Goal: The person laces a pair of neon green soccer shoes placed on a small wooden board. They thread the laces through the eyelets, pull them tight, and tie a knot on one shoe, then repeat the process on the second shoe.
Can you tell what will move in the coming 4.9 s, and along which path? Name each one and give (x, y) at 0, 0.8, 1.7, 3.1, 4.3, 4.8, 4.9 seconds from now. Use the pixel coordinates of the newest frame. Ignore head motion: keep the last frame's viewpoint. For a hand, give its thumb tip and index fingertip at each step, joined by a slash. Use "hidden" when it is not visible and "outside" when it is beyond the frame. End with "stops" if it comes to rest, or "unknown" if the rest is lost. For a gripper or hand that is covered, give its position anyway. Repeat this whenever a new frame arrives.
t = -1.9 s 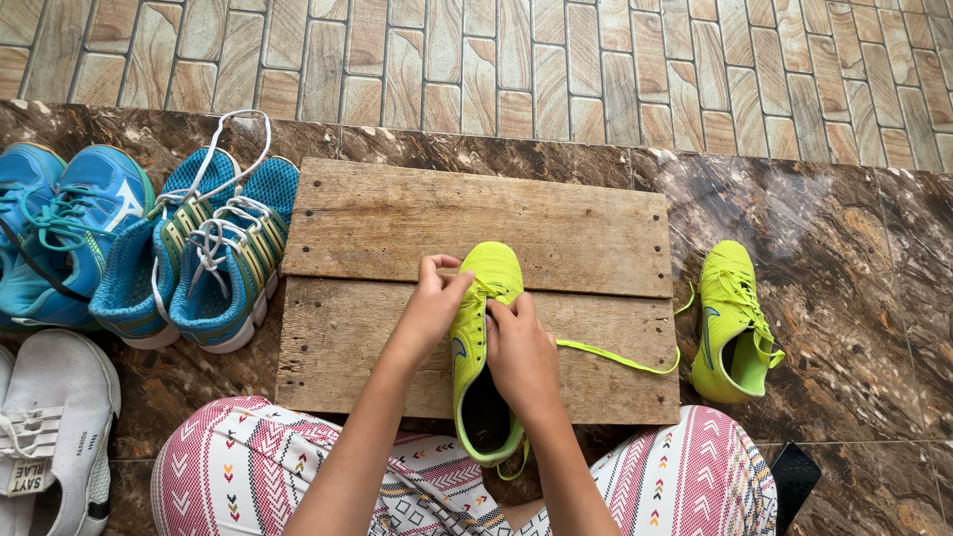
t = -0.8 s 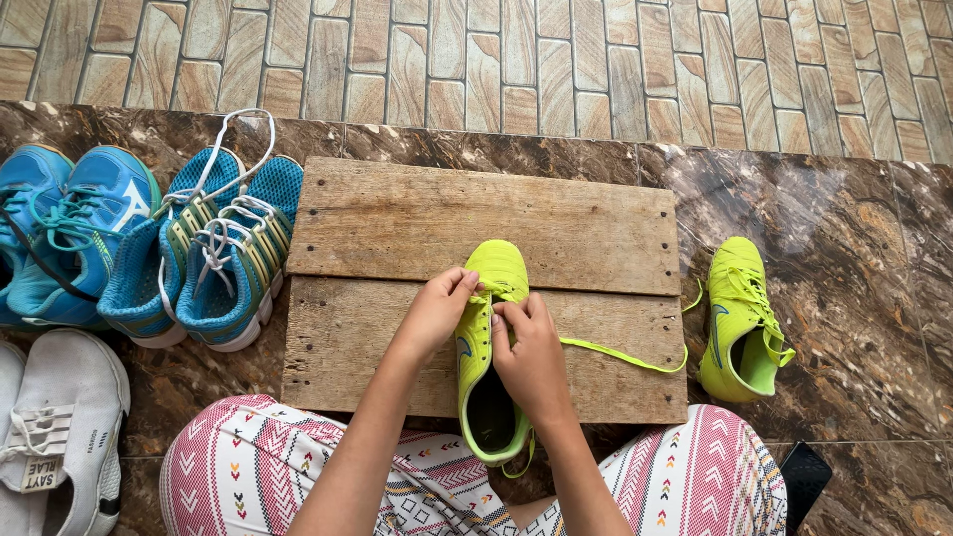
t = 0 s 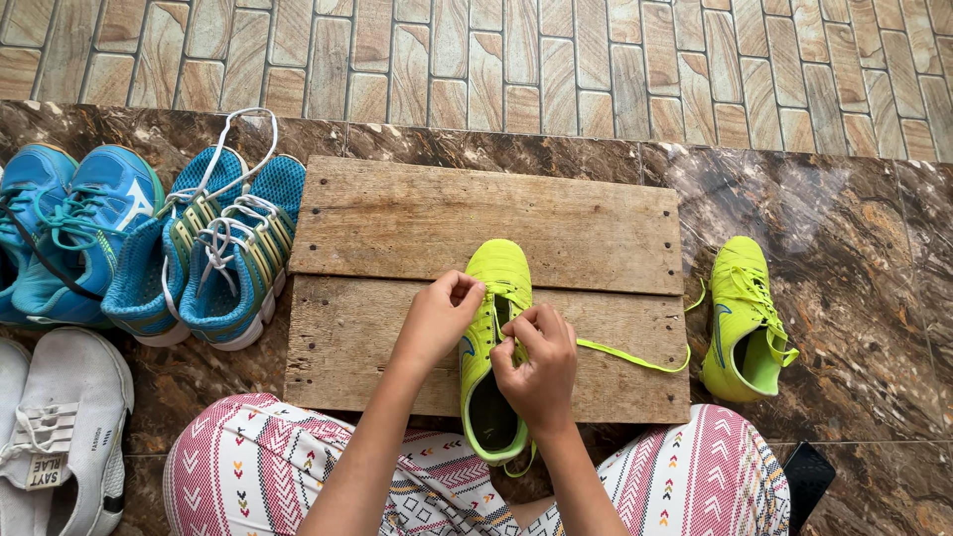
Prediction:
neon green shoelace: (514, 320) (517, 312) (513, 310) (514, 325) (531, 328) (537, 319) (537, 319)
left hand: (480, 289)/(474, 291) (477, 271)/(457, 261) (474, 274)/(475, 287) (490, 300)/(483, 299) (511, 335)/(484, 305) (494, 330)/(478, 282) (486, 327)/(474, 281)
right hand: (505, 342)/(511, 336) (499, 333)/(506, 326) (495, 330)/(499, 324) (518, 351)/(520, 347) (503, 373)/(506, 367) (533, 362)/(545, 316) (538, 359)/(547, 313)

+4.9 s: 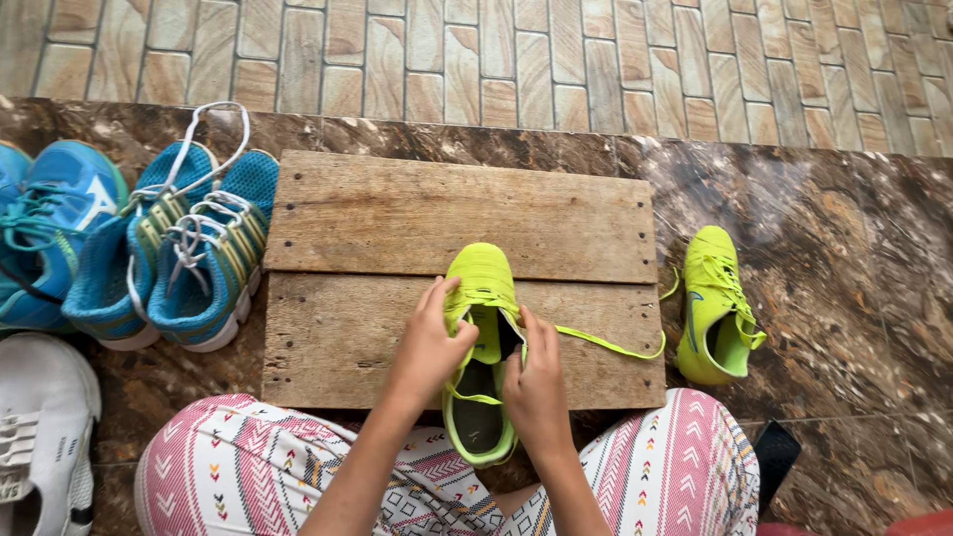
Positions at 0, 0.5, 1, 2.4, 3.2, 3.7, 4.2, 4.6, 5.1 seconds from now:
neon green soccer shoe: (481, 351) (483, 352) (472, 339) (486, 348) (468, 342) (468, 340) (469, 345) (464, 343) (462, 342)
neon green shoelace: (514, 313) (514, 313) (518, 306) (548, 318) (535, 304) (535, 304) (491, 295) (482, 294) (481, 290)
left hand: (465, 322)/(452, 277) (476, 337)/(455, 277) (455, 323)/(445, 269) (464, 334)/(457, 296) (464, 318)/(418, 269) (442, 318)/(426, 262) (461, 321)/(426, 267) (453, 298)/(439, 295) (444, 283)/(443, 284)
right hand: (517, 353)/(525, 307) (515, 349)/(526, 313) (500, 339)/(520, 318) (627, 373)/(623, 352) (480, 327)/(514, 267) (501, 324)/(500, 284) (478, 337)/(484, 307) (460, 333)/(466, 316) (470, 337)/(462, 314)

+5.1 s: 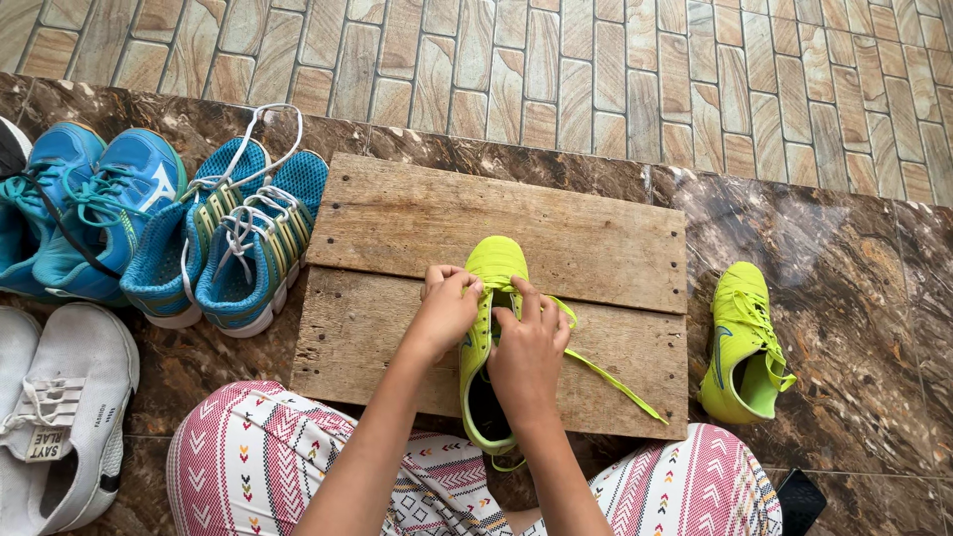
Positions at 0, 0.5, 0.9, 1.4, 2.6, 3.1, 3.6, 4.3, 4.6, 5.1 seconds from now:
left hand: (478, 285)/(476, 287) (492, 290)/(476, 288) (470, 276)/(482, 287) (469, 281)/(457, 279) (476, 282)/(476, 270) (481, 285)/(479, 281) (465, 275)/(459, 268) (477, 293)/(473, 294) stops
right hand: (501, 338)/(495, 315) (490, 321)/(497, 304) (487, 321)/(495, 307) (490, 318)/(492, 307) (492, 337)/(500, 337) (496, 336)/(504, 329) (492, 344)/(502, 334) (495, 349)/(508, 344) (499, 352)/(508, 348) (498, 365)/(510, 367)

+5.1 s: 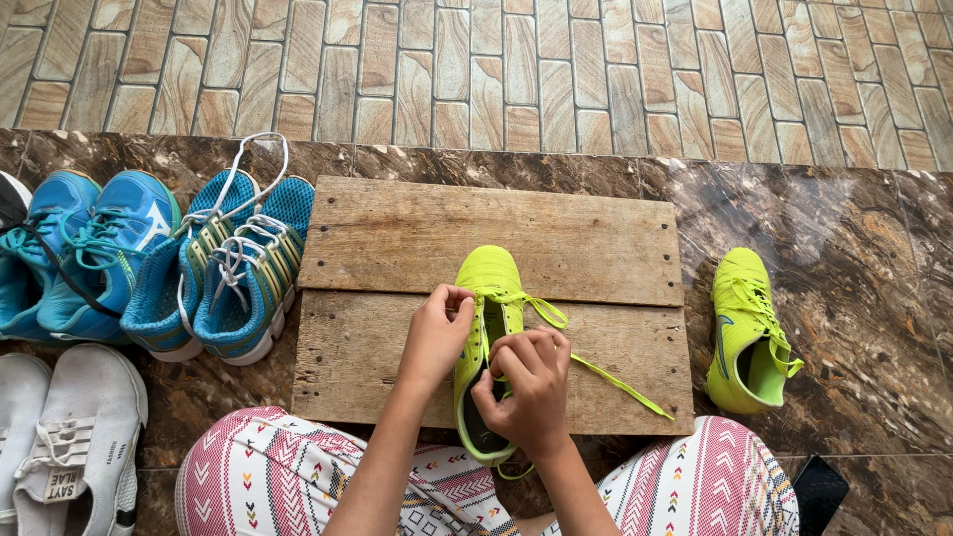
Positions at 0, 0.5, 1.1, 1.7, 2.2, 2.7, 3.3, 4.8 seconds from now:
left hand: (470, 299)/(468, 301) (478, 297)/(468, 298) (464, 270)/(458, 269) (469, 301)/(457, 292) (472, 304)/(461, 295) (471, 292)/(466, 294) (464, 294)/(459, 294) (452, 290)/(459, 297)
right hand: (488, 373)/(499, 374) (490, 363)/(499, 360) (488, 335)/(495, 312) (483, 321)/(491, 316) (489, 325)/(498, 325) (484, 337)/(493, 327) (487, 338)/(495, 326) (486, 327)/(495, 322)

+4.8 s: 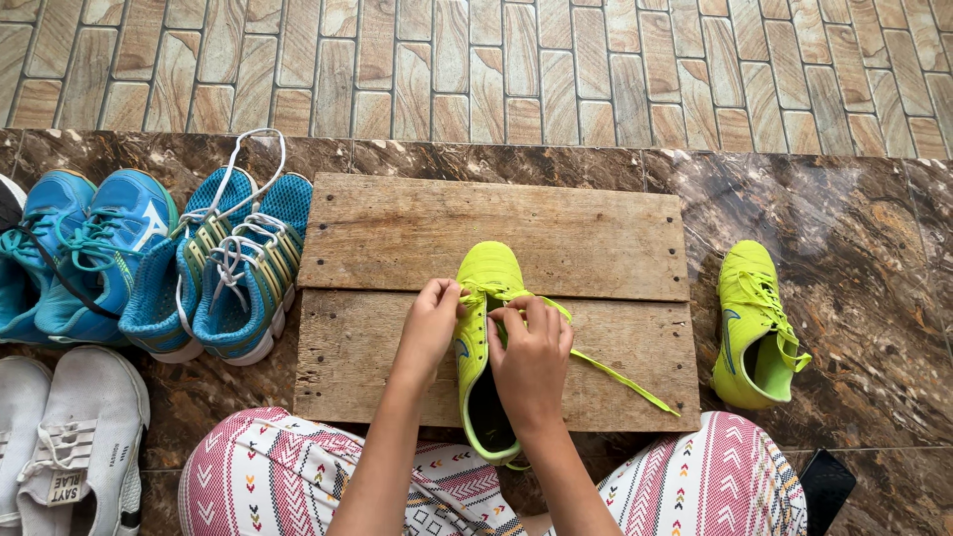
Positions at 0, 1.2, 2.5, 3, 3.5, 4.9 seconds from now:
neon green shoelace: (509, 298) (510, 303) (514, 302) (515, 303) (519, 310) (574, 298)
left hand: (454, 286)/(461, 293) (467, 291)/(468, 289) (480, 290)/(478, 291) (498, 325)/(457, 279) (489, 324)/(470, 275) (507, 327)/(495, 310)
right hand: (488, 324)/(497, 318) (497, 352)/(505, 348) (495, 390)/(507, 387) (515, 331)/(538, 299) (530, 328)/(531, 290) (557, 283)/(528, 289)

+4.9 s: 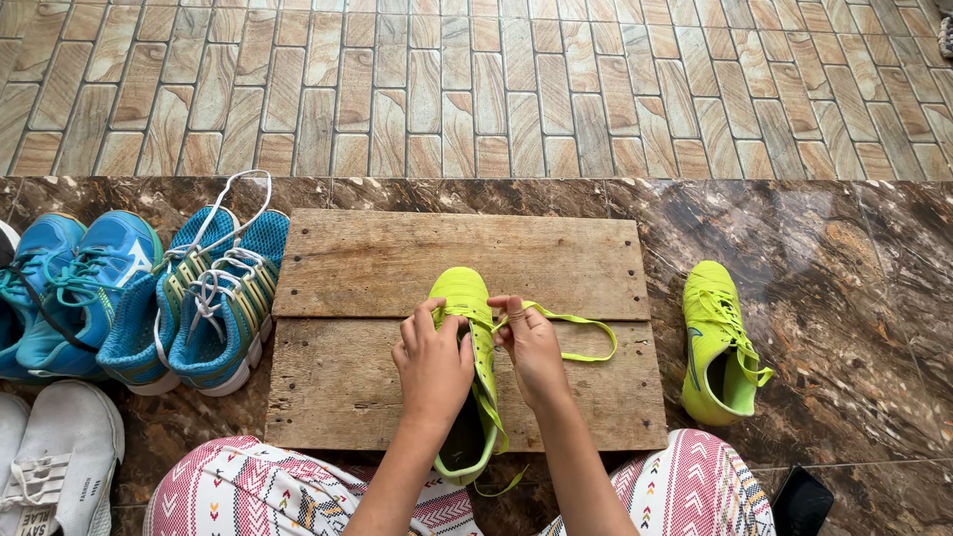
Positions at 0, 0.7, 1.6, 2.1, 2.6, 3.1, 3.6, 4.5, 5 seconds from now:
neon green shoelace: (533, 313) (520, 307) (509, 315) (447, 392) (412, 435) (466, 334) (466, 334) (471, 330) (476, 333)
left hand: (470, 341)/(459, 326) (470, 335)/(461, 326) (457, 333)/(453, 327) (369, 465)/(380, 457) (328, 533)/(342, 519) (466, 368)/(451, 347) (472, 352)/(461, 345) (475, 366)/(465, 350) (473, 358)/(462, 345)
right hand: (516, 298)/(491, 305) (487, 317)/(487, 311) (468, 371)/(486, 343) (482, 366)/(496, 346) (474, 378)/(494, 359) (479, 378)/(495, 358) (475, 388)/(494, 355) (478, 330)/(488, 333) (510, 314)/(503, 325)

